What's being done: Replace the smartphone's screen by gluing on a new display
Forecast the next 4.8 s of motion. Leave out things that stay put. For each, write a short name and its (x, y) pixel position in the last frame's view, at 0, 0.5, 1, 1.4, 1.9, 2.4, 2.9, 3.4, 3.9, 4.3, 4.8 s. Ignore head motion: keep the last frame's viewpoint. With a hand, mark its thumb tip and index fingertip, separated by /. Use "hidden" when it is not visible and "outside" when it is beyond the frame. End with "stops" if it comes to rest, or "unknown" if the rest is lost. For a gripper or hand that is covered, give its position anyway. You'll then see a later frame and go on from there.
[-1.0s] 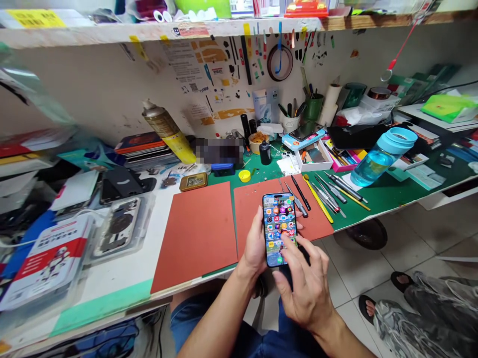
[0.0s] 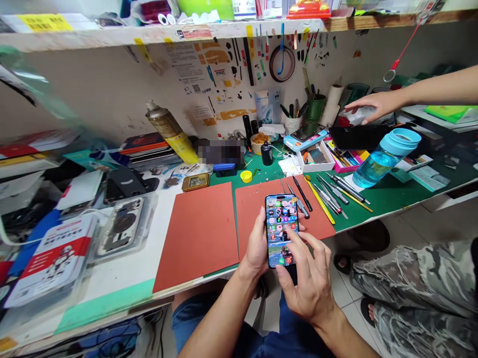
black smartphone: (282, 231) (283, 232) (273, 224) (269, 221) (269, 219) (266, 219) (264, 219) (265, 221) (273, 228) stops
left hand: (265, 206)/(298, 209) (264, 207)/(303, 216) (254, 198)/(296, 209) (251, 197)/(290, 206) (250, 197)/(285, 201) (248, 197)/(285, 203) (246, 196)/(283, 201) (247, 198)/(285, 205) (259, 205)/(279, 200) (259, 206)/(279, 200) (257, 203)/(288, 208)
right hand: (283, 265)/(285, 246) (302, 269)/(305, 261) (284, 261)/(286, 250) (282, 256)/(284, 246) (282, 254)/(283, 245) (283, 253)/(282, 246) (281, 254)/(281, 247) (295, 251)/(291, 252) (267, 238)/(268, 216) (274, 237)/(276, 218) (286, 248)/(282, 236)

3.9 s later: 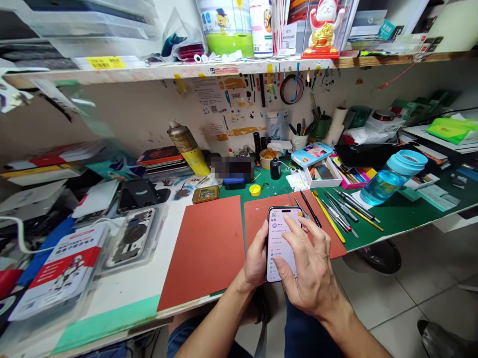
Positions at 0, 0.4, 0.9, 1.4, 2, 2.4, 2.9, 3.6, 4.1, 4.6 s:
black smartphone: (285, 245) (284, 245) (284, 243) (279, 240) (280, 240) (280, 240) (280, 241) (274, 239) (255, 265) (217, 305)
left hand: (270, 220)/(290, 215) (270, 220)/(290, 215) (269, 218)/(300, 223) (263, 214)/(301, 225) (264, 215)/(299, 222) (266, 215)/(298, 218) (266, 215)/(296, 219) (252, 214)/(284, 214) (230, 279)/(236, 217) (158, 357)/(215, 232)
right hand: (280, 255)/(282, 232) (287, 255)/(289, 235) (299, 266)/(295, 253) (298, 319)/(287, 301) (296, 296)/(290, 292) (280, 290)/(279, 267) (295, 279)/(296, 260) (269, 283)/(300, 254) (269, 319)/(295, 268) outside/(268, 308)

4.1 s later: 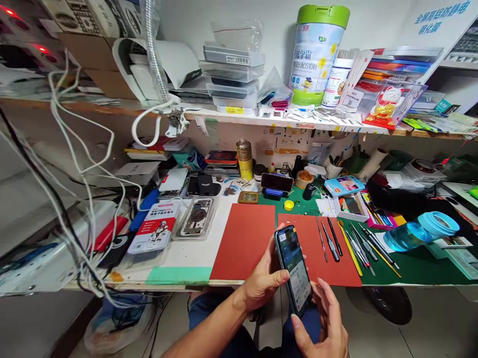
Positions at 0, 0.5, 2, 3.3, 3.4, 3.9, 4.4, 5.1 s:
black smartphone: (294, 268) (274, 287) (270, 273) (271, 277) stops
left hand: (289, 273)/(281, 227) (256, 302)/(271, 236) (252, 252)/(266, 228) (251, 261)/(264, 230) stops
right hand: (298, 311)/(319, 281) (274, 331)/(306, 302) (268, 318)/(301, 286) (269, 323)/(302, 290) stops

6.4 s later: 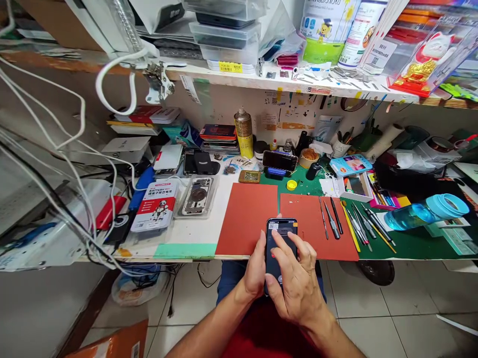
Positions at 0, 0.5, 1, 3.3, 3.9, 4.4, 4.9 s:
black smartphone: (282, 255) (277, 253) (268, 267) (258, 226) stops
left hand: (263, 230)/(284, 224) (260, 225)/(293, 228) (268, 228)/(303, 252) (217, 275)/(233, 262) (244, 203)/(250, 196) (288, 180)/(285, 185) (290, 180)/(293, 185)
right hand: (274, 273)/(271, 254) (311, 253)/(308, 233) (282, 271)/(260, 255) (290, 185)/(289, 182) (301, 229)/(302, 222) stops

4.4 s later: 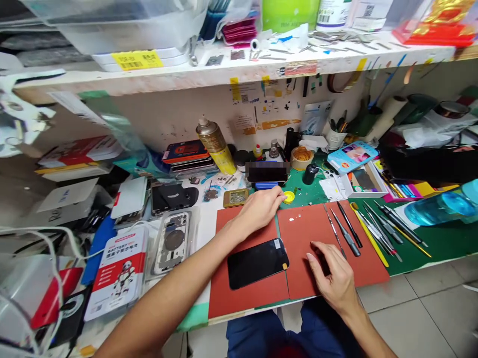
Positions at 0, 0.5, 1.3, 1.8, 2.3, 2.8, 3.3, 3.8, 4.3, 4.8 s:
black smartphone: (258, 264) (258, 264) (258, 264) (258, 264) (261, 268) (264, 269) (270, 270) (266, 270) stops
left hand: (283, 197)/(281, 203) (285, 193)/(291, 197) (264, 348)/outside (239, 288)/(231, 251) (239, 287)/(234, 256) (244, 299)/(234, 259) (219, 272)/(222, 248) (259, 211)/(261, 213) (253, 239)/(253, 233) (243, 291)/(239, 260)
right hand: (312, 256)/(311, 245) (311, 254)/(310, 243) (366, 332)/(356, 330) (288, 277)/(286, 239) (292, 272)/(282, 237) (296, 273)/(287, 238) (297, 278)/(290, 240) stops

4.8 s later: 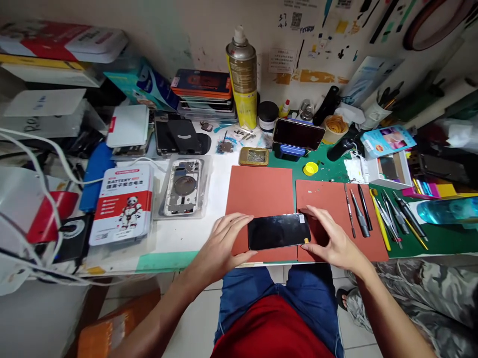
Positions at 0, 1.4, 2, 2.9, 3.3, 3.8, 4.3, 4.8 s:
left hand: (252, 246)/(255, 218) (254, 245)/(257, 221) (255, 246)/(258, 220) (258, 247)/(267, 218) (263, 245)/(279, 221) (262, 243)/(283, 220) (261, 245)/(283, 215) (258, 253)/(267, 214)
right hand: (305, 244)/(307, 207) (306, 244)/(308, 206) (312, 241)/(297, 212) (310, 242)/(299, 209) (311, 241)/(299, 211) (303, 242)/(287, 215) stops

